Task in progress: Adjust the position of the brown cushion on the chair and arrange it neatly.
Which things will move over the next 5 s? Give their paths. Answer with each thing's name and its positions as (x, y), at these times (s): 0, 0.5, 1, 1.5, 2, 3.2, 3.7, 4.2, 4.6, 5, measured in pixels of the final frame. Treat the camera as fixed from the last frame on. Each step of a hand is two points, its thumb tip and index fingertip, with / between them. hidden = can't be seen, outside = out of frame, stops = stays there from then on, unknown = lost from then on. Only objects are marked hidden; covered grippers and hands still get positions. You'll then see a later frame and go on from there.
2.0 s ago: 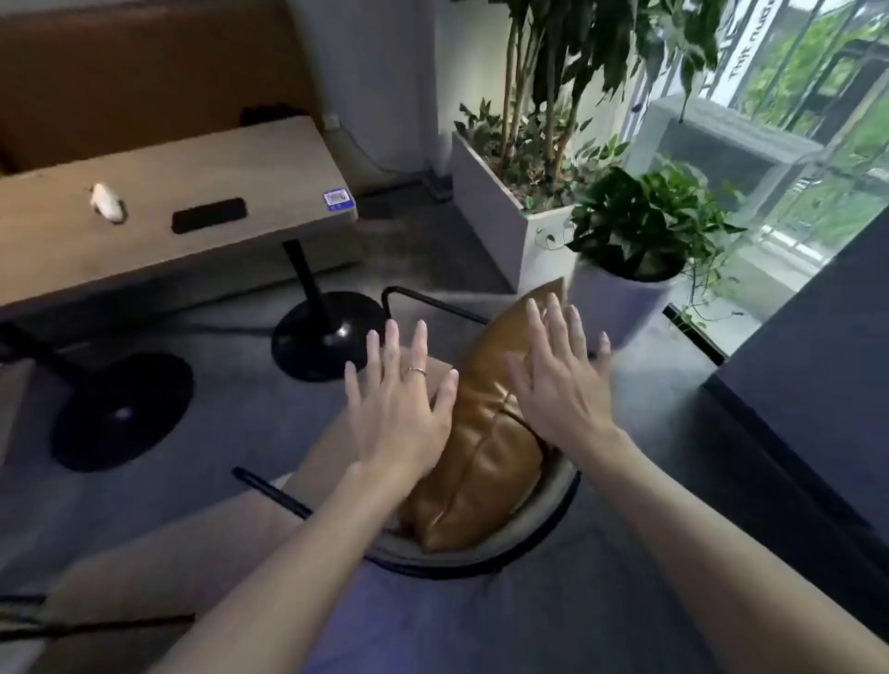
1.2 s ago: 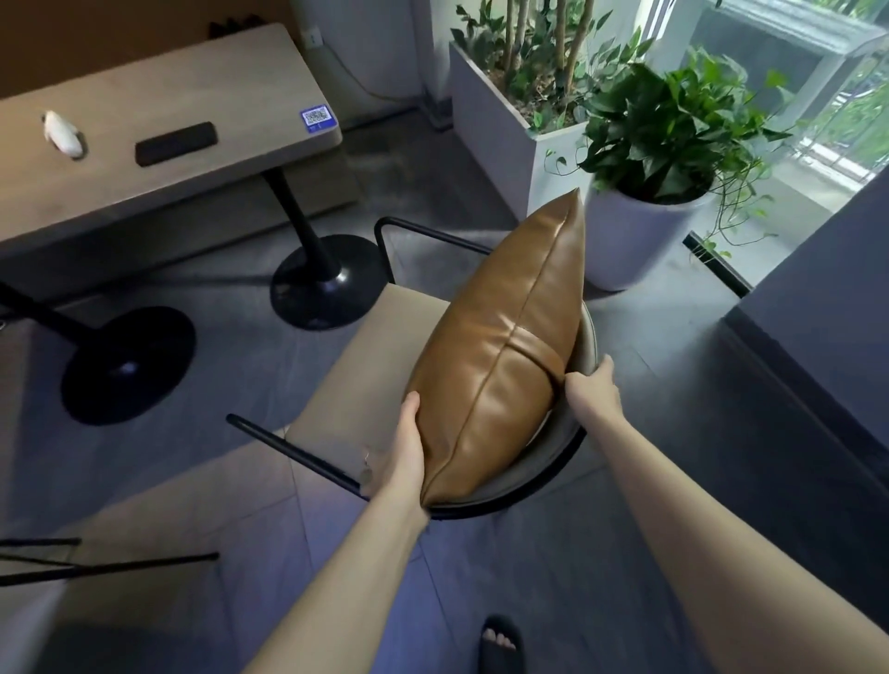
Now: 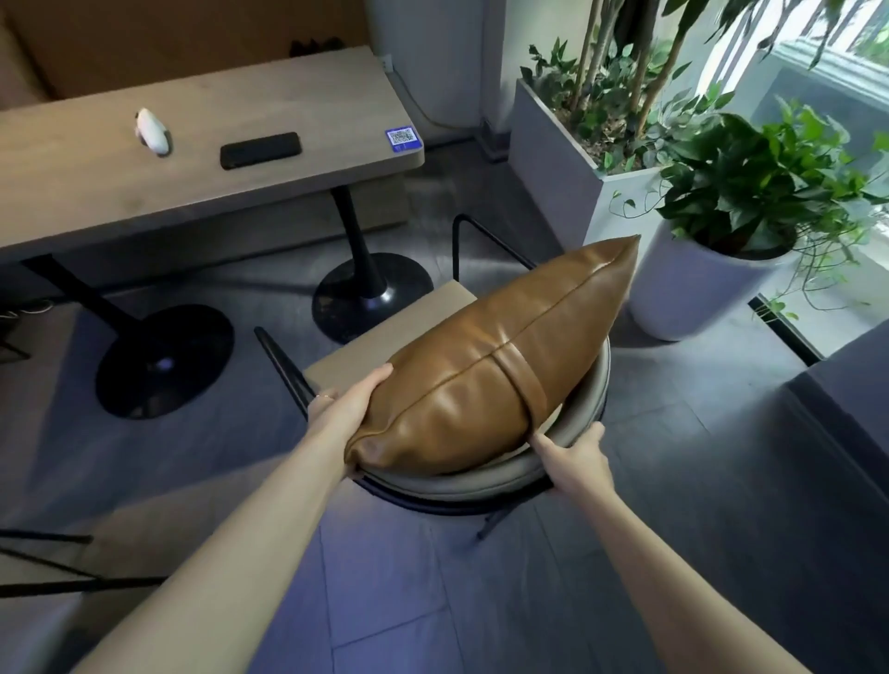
brown leather cushion: (493, 364) (411, 325) (350, 301) (323, 298) (299, 313) (269, 311) stops
beige chair with black metal frame: (444, 410) (357, 361) (306, 331) (310, 323) (341, 321) (333, 333) (335, 335) (333, 341) (336, 336) (339, 338)
left hand: (397, 357)/(352, 388) (298, 296)/(275, 316) (217, 251)/(200, 253) (398, 340)/(373, 237) (416, 312)/(415, 223) (394, 337)/(398, 234) (403, 325)/(399, 231) (400, 333)/(402, 234) (411, 323)/(407, 225) (414, 317)/(409, 224)
right hand: (528, 429)/(568, 436) (420, 388)/(458, 401) (339, 344)/(379, 365) (421, 316)/(437, 339) (420, 295)/(454, 278) (406, 300)/(443, 284) (405, 291)/(442, 284) (413, 300)/(446, 289) (417, 294)/(448, 283) (415, 284)/(448, 281)

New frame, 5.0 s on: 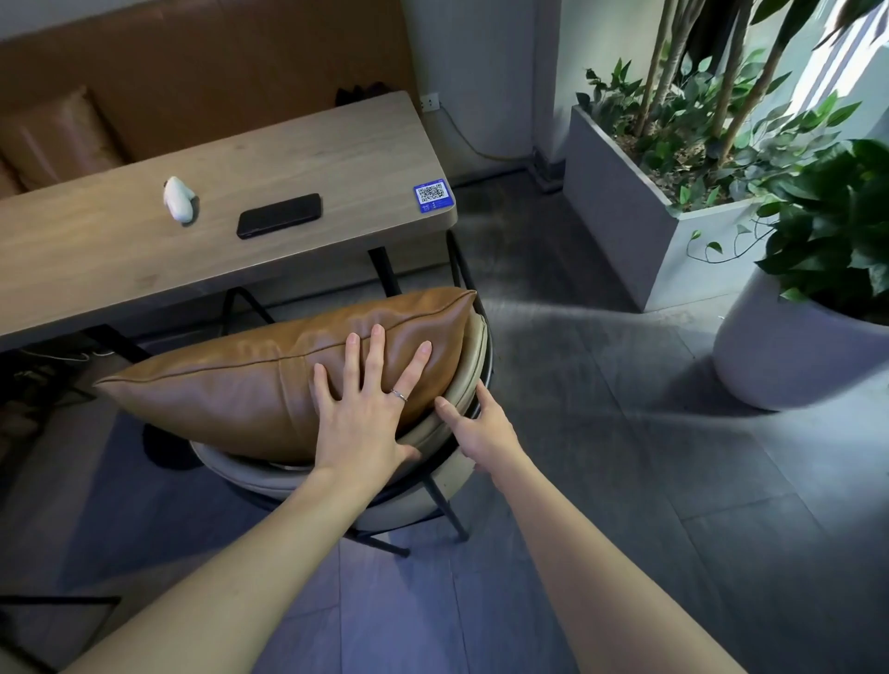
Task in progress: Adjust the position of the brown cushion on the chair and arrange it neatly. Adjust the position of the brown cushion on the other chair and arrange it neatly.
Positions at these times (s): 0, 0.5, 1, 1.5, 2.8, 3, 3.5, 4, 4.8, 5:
brown leather cushion: (292, 378) (316, 369) (397, 372) stops
beige chair with black metal frame: (344, 447) (304, 446) stops
left hand: (429, 437)/(418, 334) (390, 387)/(391, 344) outside unknown
right hand: (433, 392)/(480, 377) (430, 386)/(447, 388) outside unknown

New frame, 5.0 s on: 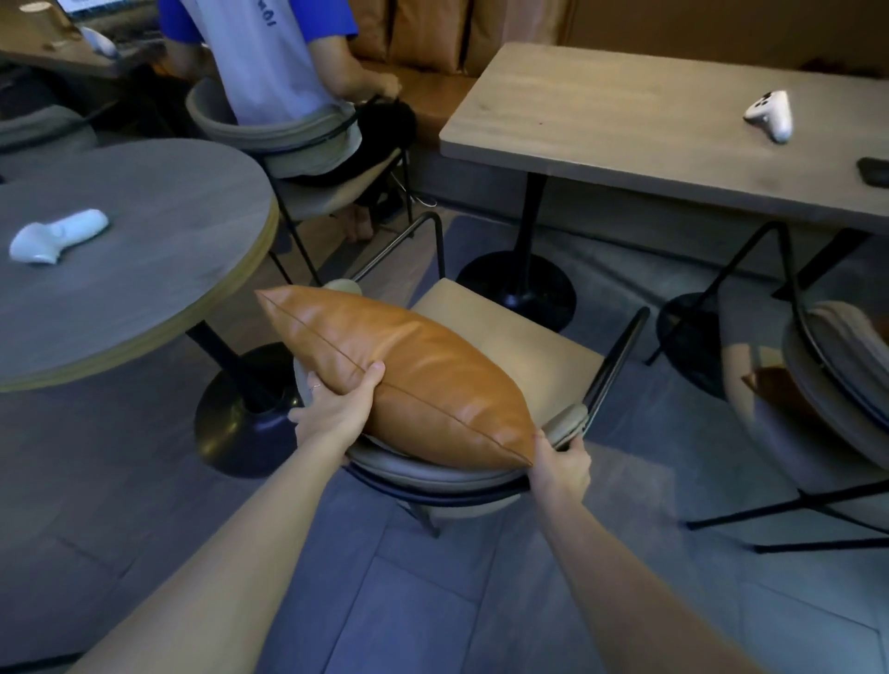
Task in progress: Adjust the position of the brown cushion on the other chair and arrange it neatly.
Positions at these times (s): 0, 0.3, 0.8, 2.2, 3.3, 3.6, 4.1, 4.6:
brown leather cushion: (406, 378) (425, 364) (458, 329) (562, 332) (591, 325) stops
beige chair with black metal frame: (465, 392) (478, 378) (496, 345) (524, 336) (530, 337) stops
left hand: (380, 358)/(308, 367) (419, 337)/(351, 352) (459, 285)/(390, 296) (452, 221)/(426, 256) (437, 232)/(423, 261) (437, 231)/(430, 255) (427, 220)/(422, 256) (428, 229)/(416, 252)
right hand: (528, 425)/(558, 429) (560, 384)/(564, 396) (586, 323)/(591, 337) (532, 337)/(563, 348) (428, 308)/(447, 305) (433, 330)/(451, 325) (428, 334)/(441, 327) (422, 306)/(433, 301)

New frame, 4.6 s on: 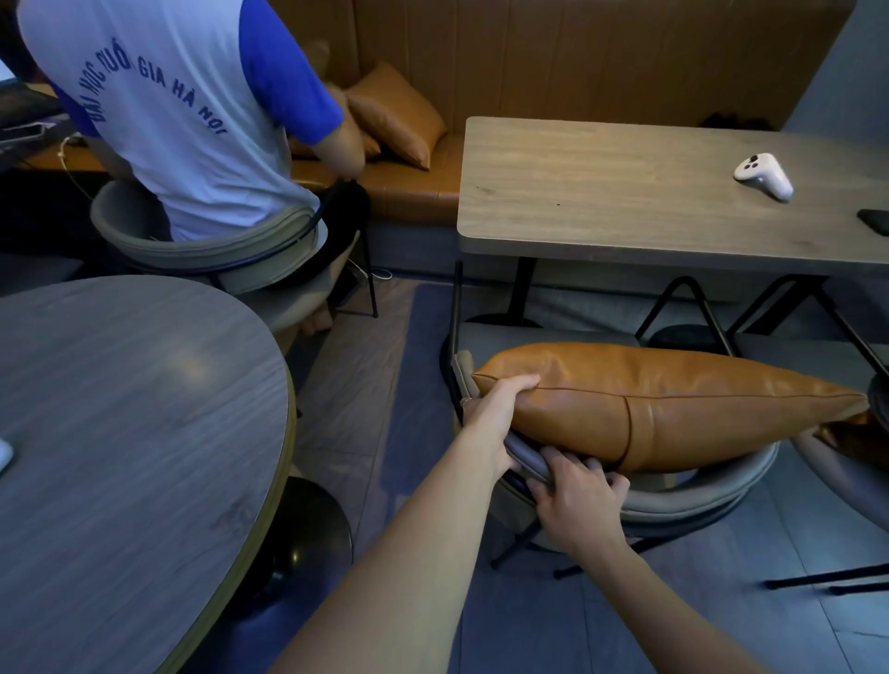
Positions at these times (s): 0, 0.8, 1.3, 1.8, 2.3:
brown leather cushion: (656, 404) (640, 400) stops

